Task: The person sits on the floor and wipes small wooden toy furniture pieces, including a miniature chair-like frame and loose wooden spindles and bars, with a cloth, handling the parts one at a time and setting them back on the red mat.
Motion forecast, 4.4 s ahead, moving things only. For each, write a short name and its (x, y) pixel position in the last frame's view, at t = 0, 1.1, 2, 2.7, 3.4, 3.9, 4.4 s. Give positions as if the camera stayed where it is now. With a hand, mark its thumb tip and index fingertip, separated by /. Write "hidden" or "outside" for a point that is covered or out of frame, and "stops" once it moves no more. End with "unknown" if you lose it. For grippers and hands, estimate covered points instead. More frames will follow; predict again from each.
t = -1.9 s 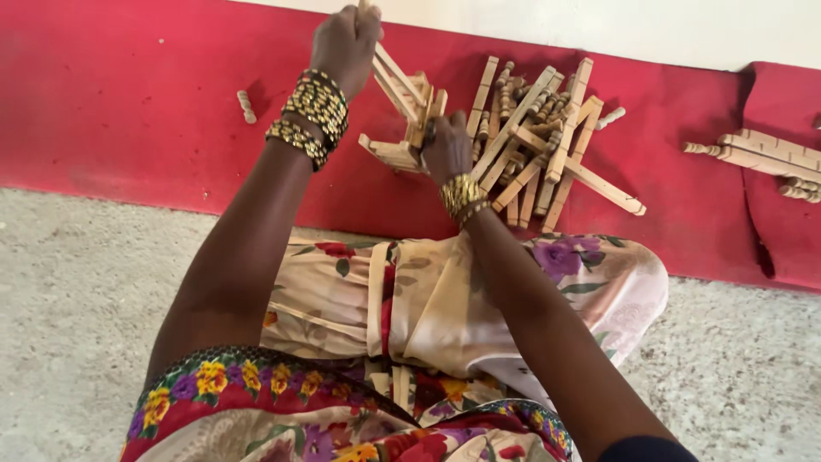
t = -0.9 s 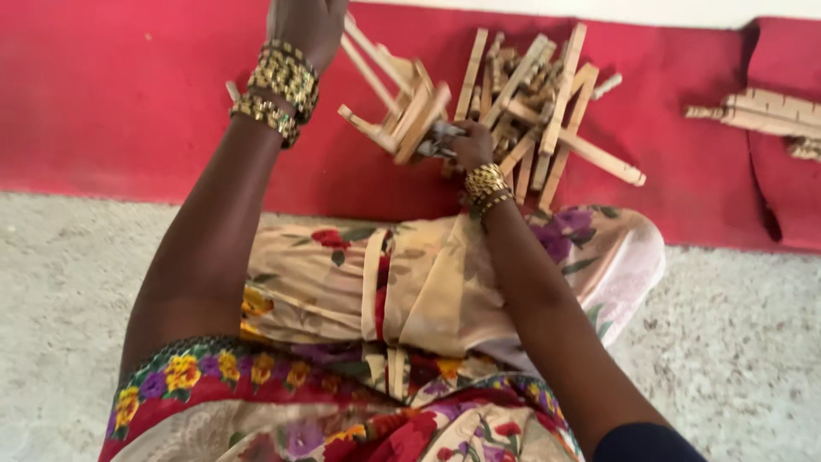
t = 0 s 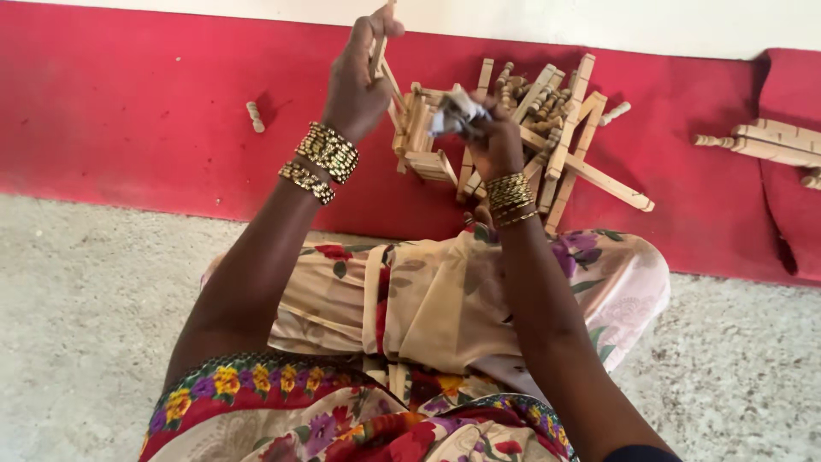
miniature wooden chair-like frame: (410, 118) (387, 122) (398, 127) (393, 119) stops
small grey-white cloth: (457, 114) (387, 59) (410, 110) (457, 91) (427, 107) (421, 149) hidden
left hand: (374, 71)/(385, 25) (361, 52)/(384, 60) (402, 47)/(401, 62) (380, 42)/(379, 47) (385, 35)/(382, 43) (389, 42)/(389, 47) (384, 38)/(378, 35)
right hand: (473, 115)/(470, 90) (401, 60)/(404, 46) (413, 95)/(410, 100) (451, 74)/(443, 93) (436, 110)/(432, 105) (422, 140)/(418, 135) (410, 135)/(405, 136)

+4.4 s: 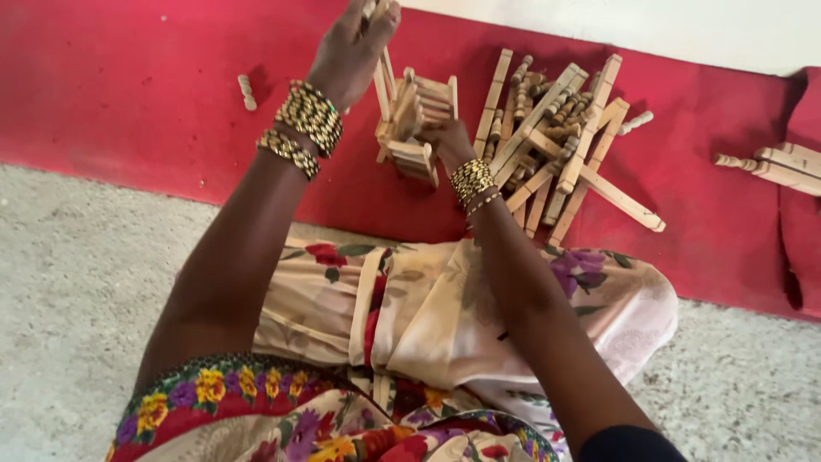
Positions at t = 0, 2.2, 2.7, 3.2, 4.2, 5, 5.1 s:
small grey-white cloth: hidden (430, 133) (415, 134) (412, 160) (394, 26) outside (384, 43)
left hand: (395, 17)/(389, 12) outside unknown
right hand: (414, 124)/(409, 124) (419, 136)/(413, 130) (417, 143)/(419, 133) (413, 150)/(417, 141) (381, 54)/(391, 36) (422, 8)/outside (385, 84)/(378, 54)

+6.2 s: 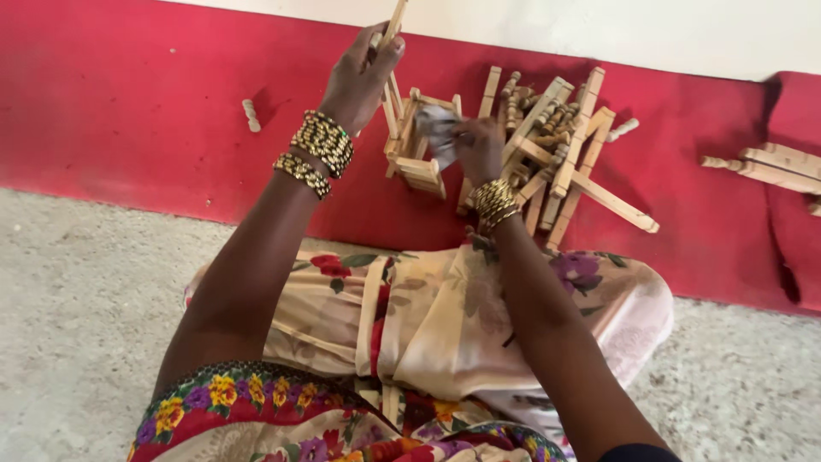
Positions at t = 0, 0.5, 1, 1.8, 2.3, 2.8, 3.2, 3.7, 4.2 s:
miniature wooden chair-like frame: (404, 123) (402, 128) (409, 126) (410, 114) (403, 140) (421, 123) (414, 127) (399, 105) (408, 133)
small grey-white cloth: (439, 132) (408, 118) (407, 153) (403, 161) (464, 118) (470, 114) (414, 89) (411, 126) (430, 83)
left hand: (401, 43)/(397, 32) (408, 57)/(402, 41) (419, 51)/(412, 33) (417, 45)/(403, 5) (430, 67)/(389, 83) (387, 14)/(372, 23) (399, 15)/(409, 21) (397, 48)/(368, 5) (417, 59)/(417, 56)
right hand: (450, 130)/(451, 127) (410, 111)/(413, 114) (407, 135)/(409, 125) (414, 158)/(403, 155) (491, 114)/(494, 97) (500, 104)/(494, 87) (422, 100)/(434, 69) (425, 122)/(424, 98) (423, 107)/(430, 80)

